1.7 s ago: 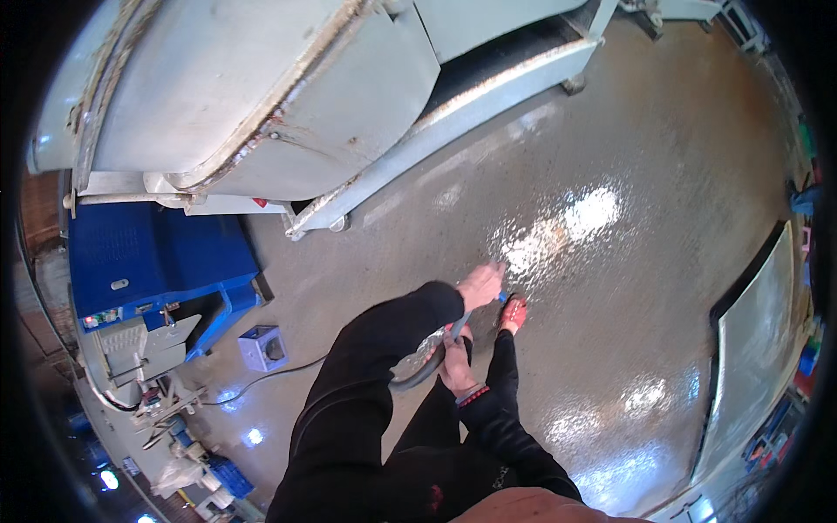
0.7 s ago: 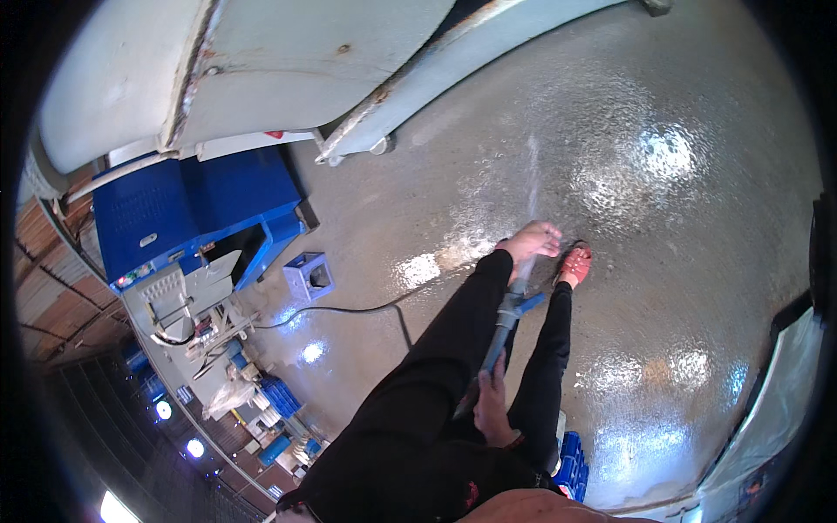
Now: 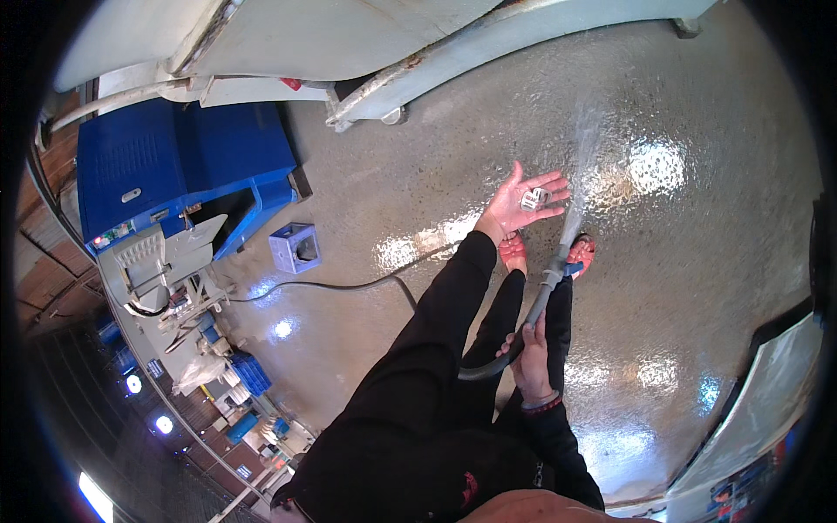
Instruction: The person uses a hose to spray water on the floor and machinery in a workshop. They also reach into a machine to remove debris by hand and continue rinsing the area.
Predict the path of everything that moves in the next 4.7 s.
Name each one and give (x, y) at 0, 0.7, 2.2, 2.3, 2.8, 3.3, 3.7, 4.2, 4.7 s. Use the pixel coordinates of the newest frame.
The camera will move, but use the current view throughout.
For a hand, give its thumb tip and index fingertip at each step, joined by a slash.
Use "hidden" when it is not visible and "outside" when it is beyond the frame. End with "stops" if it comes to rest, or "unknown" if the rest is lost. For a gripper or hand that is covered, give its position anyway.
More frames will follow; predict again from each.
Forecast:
grey hose with blue valve: (481, 371) (475, 365) (460, 184) (468, 169) (510, 199) (482, 175) (488, 183) stops
left hand: (518, 161)/(558, 174) (522, 198)/(525, 190) (452, 216)/(436, 198) (450, 204)/(436, 185) (481, 231)/(468, 206) (453, 210)/(439, 182) (463, 216)/(451, 188) (472, 215)/(458, 188) (471, 214)/(456, 187)
right hand: (528, 326)/(537, 308) (517, 313)/(529, 295) (516, 110)/(514, 116) (532, 75)/(520, 85) (588, 15)/(572, 28) (613, 6)/outside (612, 7)/(609, 4) (585, 10)/(593, 3) (581, 9)/(582, 2)

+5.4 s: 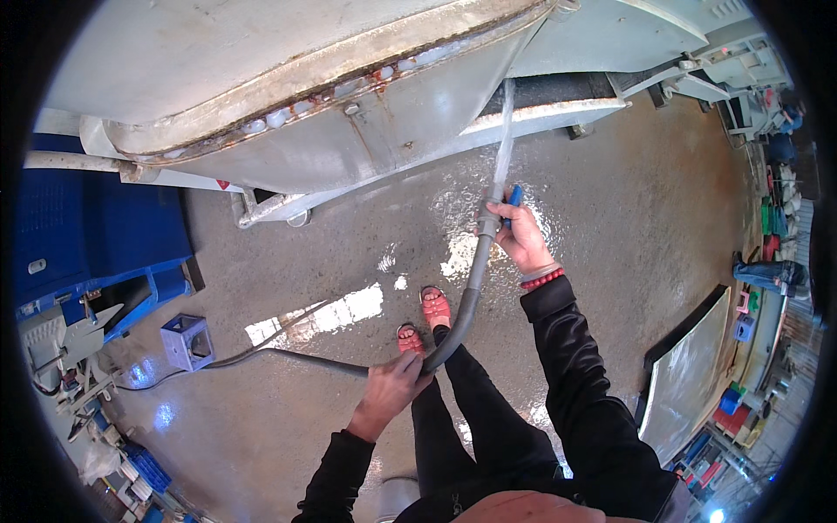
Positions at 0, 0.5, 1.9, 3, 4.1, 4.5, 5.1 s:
grey hose with blue valve: (442, 352) (433, 360) (389, 408) (365, 439) (322, 366) (484, 309) (427, 380)
left hand: (433, 374)/(419, 366) (425, 385)/(413, 377) (401, 425)/(389, 421) (384, 476)/(372, 467) (436, 369)/(424, 365) (591, 364)/(579, 373) (704, 314)/(691, 314)
right hand: (492, 205)/(491, 192) (469, 221)/(471, 204) (319, 296)/(324, 273) (367, 357)/(369, 339) (618, 407)/(610, 409) (554, 465)/(547, 463) (599, 437)/(594, 431)

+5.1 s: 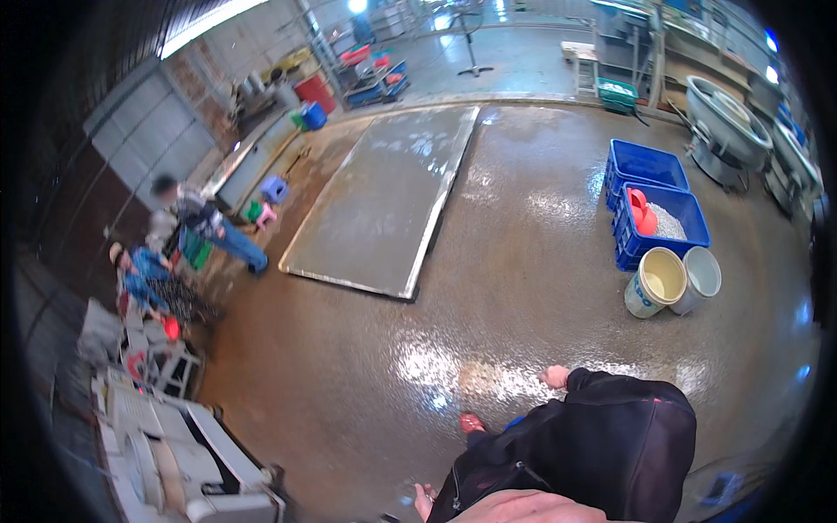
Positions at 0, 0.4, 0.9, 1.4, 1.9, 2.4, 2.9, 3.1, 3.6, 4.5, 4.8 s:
grey hose with blue valve: (611, 484) (648, 472) stops
small shiny metal parts: (429, 493) (365, 410) (504, 296) (602, 190) (628, 162) (646, 119) (646, 91) (648, 89) (652, 69) hidden hidden
left hand: (416, 484)/(431, 491) (353, 390)/(363, 400) (544, 284)/(545, 271) (506, 187)/(503, 178) (520, 128)/(518, 127) (541, 145)/(538, 148) (520, 111)/(519, 115) (564, 81)/(562, 84) (651, 66)/(653, 67) (709, 95)/(712, 97) (730, 102)/(731, 103)
right hand: (542, 381)/(541, 382) (476, 341)/(464, 348) (536, 272)/(518, 266) (607, 183)/(602, 182) (633, 157)/(633, 159) (649, 115)/(649, 117) (647, 87)/(650, 90) (650, 86)/(652, 89) (656, 71)/(655, 71) (674, 115)/(675, 119) (620, 92)/(618, 95)

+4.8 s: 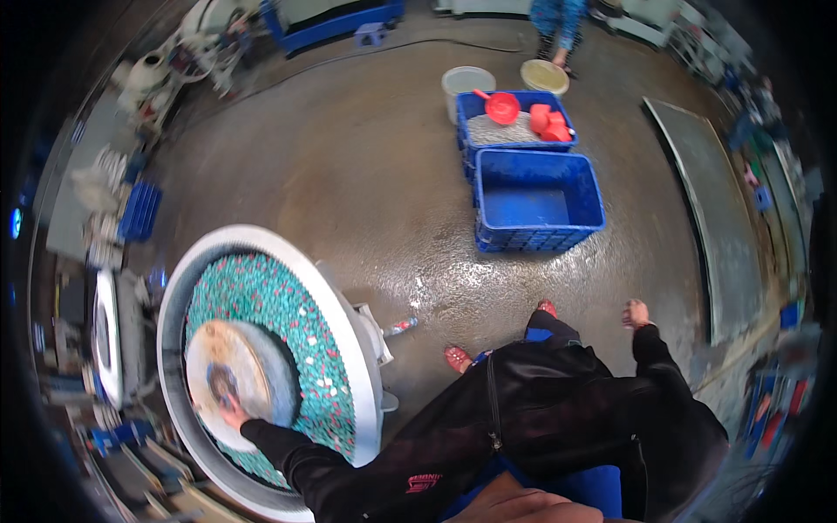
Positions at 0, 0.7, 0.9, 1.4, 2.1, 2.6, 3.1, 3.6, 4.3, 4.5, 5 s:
left hand: (229, 393)/(223, 399) (603, 266)/(609, 244) (614, 213)/(611, 201) (576, 240)/(567, 238) (652, 134)/(646, 135) (613, 127)/(609, 130) (600, 47)/(596, 43) (592, 55)/(588, 55) (627, 17)/(624, 13) (632, 23)/(631, 23) (608, 13)/(606, 14)
right hand: (625, 303)/(622, 306) (635, 334)/(630, 337) (667, 333)/(663, 333) (734, 245)/(733, 242) (711, 240)/(712, 242) (690, 120)/(688, 121) (674, 135)/(674, 138) (643, 28)/(640, 27) (668, 66)/(668, 70) (667, 65)/(667, 70) (639, 23)/(638, 24)

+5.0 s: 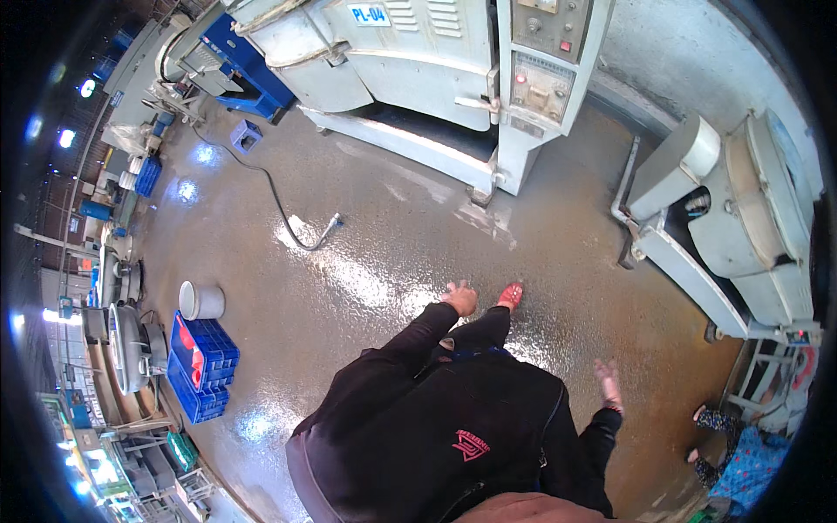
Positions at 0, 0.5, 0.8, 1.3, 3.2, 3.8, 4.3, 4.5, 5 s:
rusty trowel with wooden handle: (630, 228) (630, 228) (630, 228) (627, 232) (425, 135) (456, 139) (466, 134) (470, 132) (444, 99)
left hand: (471, 304)/(471, 297) (540, 254)/(537, 247) (568, 305)/(568, 291) (567, 347)/(561, 343) (385, 221)/(385, 219) (370, 188)/(371, 188) (393, 192)/(395, 190) (383, 182)/(385, 178) (386, 182)/(388, 180)
right hand: (594, 373)/(606, 361) (624, 303)/(632, 296) (637, 245)/(641, 242) (622, 244)/(627, 238) (432, 133)/(431, 140) (459, 136)/(458, 142) (468, 141)/(467, 133) (469, 137)/(472, 129) (444, 110)/(444, 100)

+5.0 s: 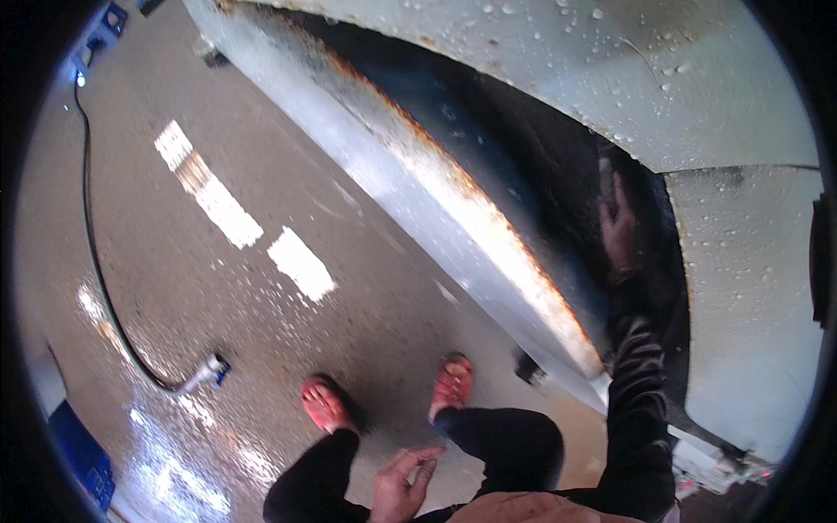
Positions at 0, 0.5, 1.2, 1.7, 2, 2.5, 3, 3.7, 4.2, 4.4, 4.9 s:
rusty trowel with wooden handle: (605, 163) (596, 211) (582, 200) (599, 227) (595, 204) (584, 161) (617, 174) (609, 197) (607, 157) (543, 107) hidden
left hand: (431, 464)/(435, 453) (454, 430)/(463, 419) (439, 407)/(445, 395) (439, 415)/(442, 401) (440, 416)/(444, 400) (432, 419)/(435, 402) (434, 420)/(438, 403) (431, 420)/(434, 404) stops
right hand: (605, 206)/(619, 179) (610, 266)/(604, 227) (576, 251)/(590, 218) (616, 260)/(605, 258) (641, 214)/(633, 207) (606, 187)/(606, 170) (602, 181)/(593, 175) (606, 205)/(599, 199) (607, 156)/(599, 155) (539, 130)/(536, 115) (639, 237)/(633, 234)

